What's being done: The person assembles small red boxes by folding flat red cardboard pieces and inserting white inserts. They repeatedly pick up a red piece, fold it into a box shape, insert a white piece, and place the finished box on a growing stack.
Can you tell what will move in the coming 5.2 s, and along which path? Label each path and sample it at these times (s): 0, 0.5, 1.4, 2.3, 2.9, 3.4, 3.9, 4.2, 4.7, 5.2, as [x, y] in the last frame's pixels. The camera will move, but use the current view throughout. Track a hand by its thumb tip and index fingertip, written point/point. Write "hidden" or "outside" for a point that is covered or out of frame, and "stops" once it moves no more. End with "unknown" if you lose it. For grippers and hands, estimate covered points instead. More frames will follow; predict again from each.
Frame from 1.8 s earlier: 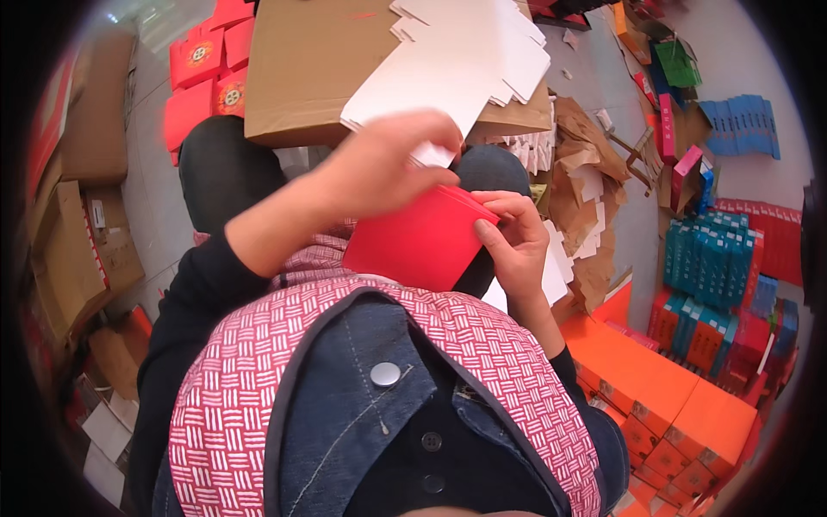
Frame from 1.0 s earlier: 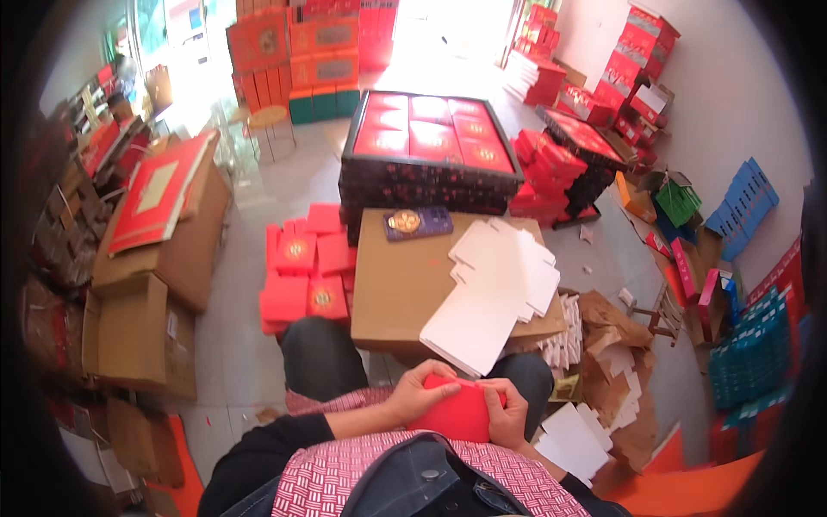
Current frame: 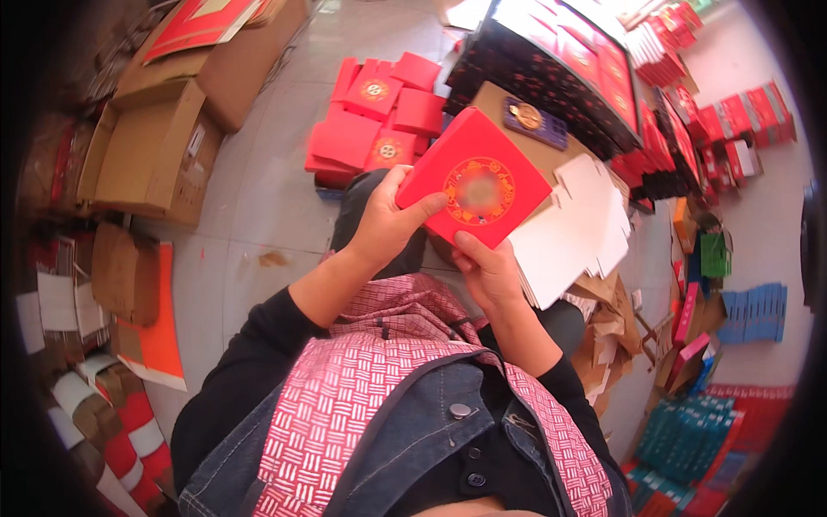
red box with gold emblem: [474, 184] [349, 95] [404, 88] stops
stack of flat white box blanks: [576, 230] [576, 230] [571, 237] [572, 239] [578, 242] [535, 276] stops
left hand: [439, 194]/[432, 170] [332, 101]/[325, 102] [406, 120]/[404, 116] [503, 262]/[526, 254] [497, 269]/[533, 234] [512, 259]/[527, 260] [515, 257]/[516, 252] [524, 248]/[525, 243] [564, 238]/[567, 227] [554, 235]/[569, 218]
right hand: [460, 234]/[465, 212] [479, 234]/[476, 211] [519, 314]/[558, 268] [568, 399]/[575, 385] [536, 307]/[540, 295] [543, 308]/[549, 300] [538, 301]/[540, 297] [546, 281]/[547, 280] [545, 269]/[545, 265] [562, 239]/[575, 224]

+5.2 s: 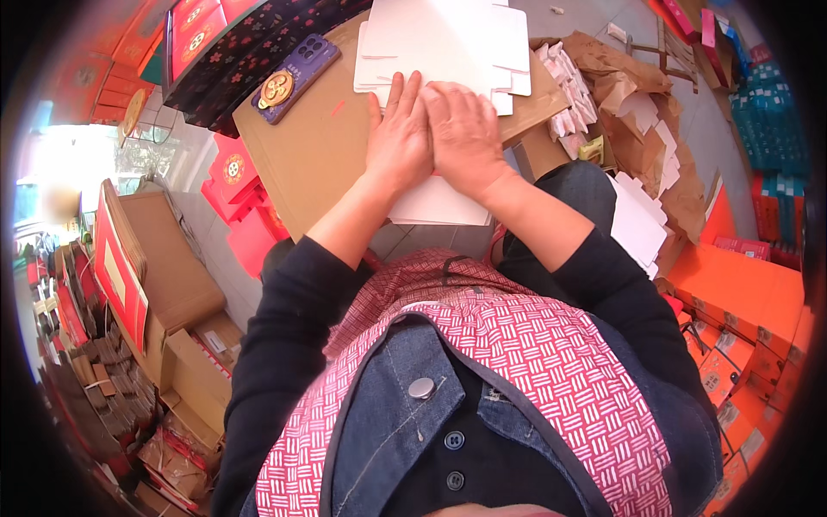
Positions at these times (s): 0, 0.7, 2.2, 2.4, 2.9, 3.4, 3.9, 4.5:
red and white cardboard box blank: [442, 71] [441, 77] [443, 121] [443, 133] [446, 136] [445, 99] [440, 162] [447, 153]
left hand: [433, 121]/[428, 87] [398, 159]/[393, 120] [405, 179]/[407, 174] [408, 193]/[411, 187] [411, 186]/[418, 172] [409, 168]/[406, 158] [403, 193]/[413, 173] [408, 194]/[416, 178]
right hand: [436, 122]/[430, 93] [466, 178]/[470, 151] [493, 171]/[487, 161] [495, 164]/[482, 149] [498, 176]/[492, 160] [486, 160]/[492, 147] [498, 95]/[486, 74] [463, 79]/[473, 65]

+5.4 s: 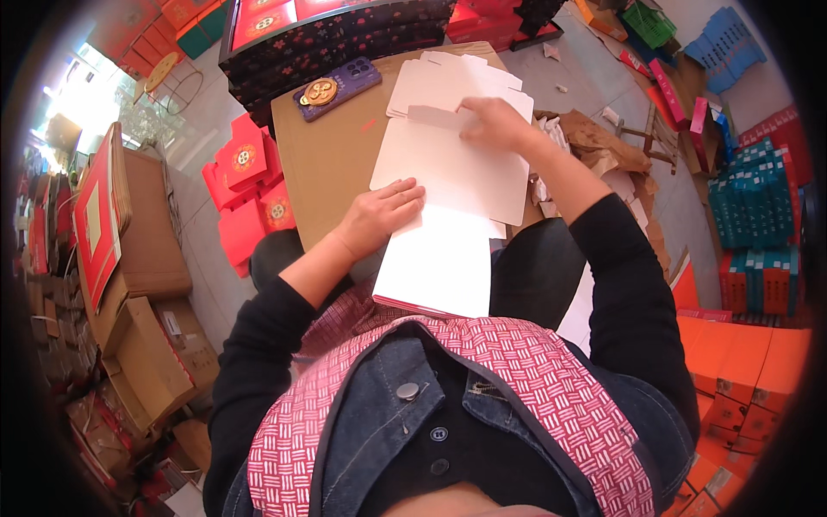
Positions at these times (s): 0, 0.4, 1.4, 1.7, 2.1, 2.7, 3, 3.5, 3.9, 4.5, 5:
red and white cardboard box blank: [446, 196] [445, 204] [455, 172] [453, 176] [450, 169] [447, 174] [446, 173] [431, 170] [434, 169] [430, 154] [506, 217]
red and white cardboard box blank: hidden hidden hidden hidden hidden hidden hidden [440, 260] [440, 262] [442, 170] [442, 170]
left hand: [409, 212]/[418, 203] [409, 213]/[417, 204] [383, 178]/[399, 157] [353, 253]/[362, 238] [377, 257]/[383, 244] [421, 252]/[416, 255] [417, 257]/[414, 254] [421, 261]/[419, 256] [419, 263]/[417, 256] [417, 228]/[400, 188] [383, 240]/[392, 235]
right hand: [469, 129]/[464, 121] [450, 135]/[443, 134] [496, 269]/[500, 242] [486, 275]/[487, 263] [487, 261]/[497, 264] [478, 260]/[485, 266] [476, 258]/[485, 266] [470, 247]/[480, 242] [449, 250]/[454, 247] [464, 228]/[466, 222] [497, 160]/[472, 166]

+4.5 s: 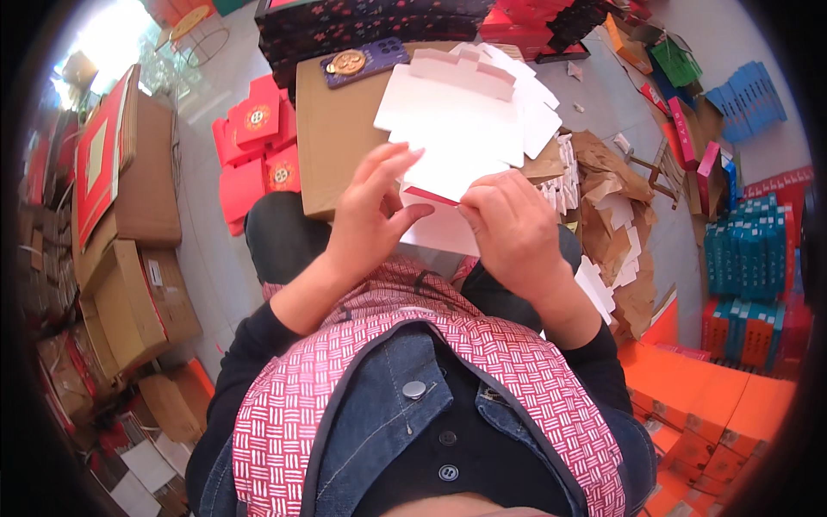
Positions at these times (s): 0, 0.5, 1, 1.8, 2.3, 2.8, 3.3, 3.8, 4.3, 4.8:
red and white cardboard box blank: [450, 129] [510, 208] [518, 287] [515, 285] [520, 289] [517, 288] [512, 287] stops
left hand: [421, 203]/[412, 162] [390, 204]/[399, 202] [503, 284]/[518, 223] [510, 281]/[533, 222] [507, 286]/[521, 248] [503, 285]/[511, 251] [521, 272]/[517, 264] [522, 265]/[521, 263] stops
right hand: [470, 207]/[474, 200] [507, 155]/[482, 157] [553, 244]/[515, 244] [527, 293]/[534, 238] [546, 263]/[534, 233] [543, 264]/[526, 238] [539, 259]/[522, 234] [549, 272]/[531, 247] [549, 290]/[534, 263] [548, 293]/[532, 263]

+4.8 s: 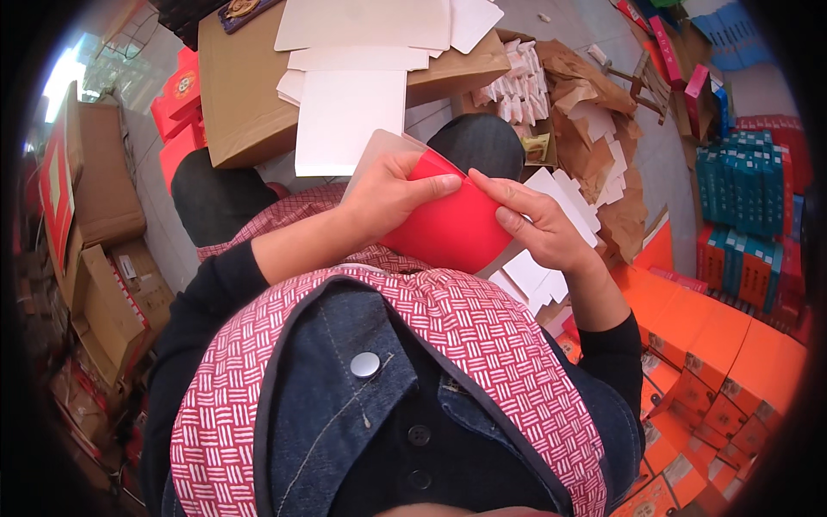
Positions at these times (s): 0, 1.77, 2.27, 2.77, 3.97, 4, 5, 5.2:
red and white cardboard box blank: [447, 213] [339, 107] [341, 99] [346, 103] [343, 79] [340, 92] [369, 153] [357, 154]
left hand: [455, 179]/[460, 184] [309, 90]/[298, 81] [314, 84]/[299, 80] [319, 87]/[313, 80] [308, 78]/[296, 41] [307, 83]/[296, 41] [310, 90]/[334, 81] [296, 87]/[331, 77]

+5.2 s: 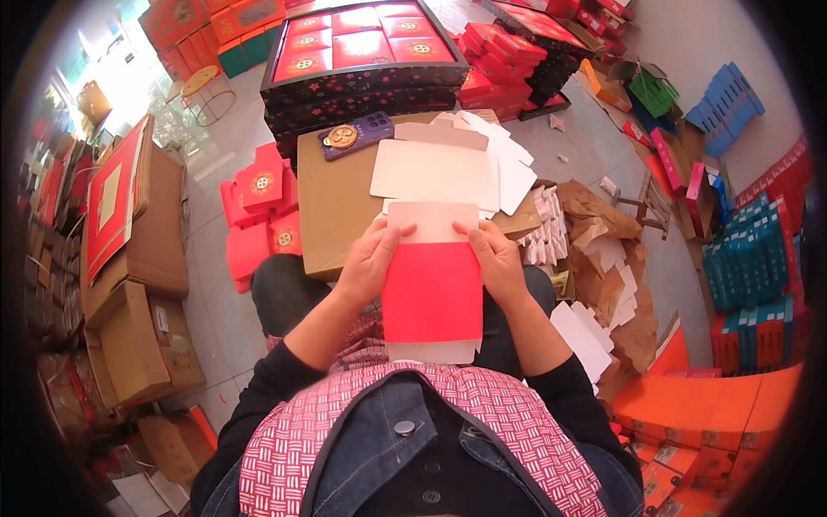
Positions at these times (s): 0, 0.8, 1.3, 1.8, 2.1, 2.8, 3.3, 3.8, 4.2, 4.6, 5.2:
red and white cardboard box blank: [433, 288] [434, 295] [428, 300] [415, 290] [429, 303] [435, 305] [435, 305] [432, 307] [425, 300] [422, 303] [415, 307]
left hand: [396, 231]/[417, 227] [414, 248]/[426, 245] [394, 250]/[410, 246] [387, 237]/[400, 235] [408, 246]/[417, 250] [411, 278]/[413, 259] [407, 282]/[390, 233] [402, 275]/[401, 235] [386, 262]/[391, 237] [383, 263]/[388, 244] [381, 268]/[385, 248]
right hand: [472, 230]/[456, 226] [478, 231]/[456, 243] [463, 244]/[447, 256] [465, 234]/[452, 224] [439, 235]/[424, 234] [449, 256]/[428, 235] [448, 254]/[428, 236] [440, 259]/[416, 245] [475, 238]/[461, 239] [466, 248]/[454, 242] [461, 274]/[455, 259]

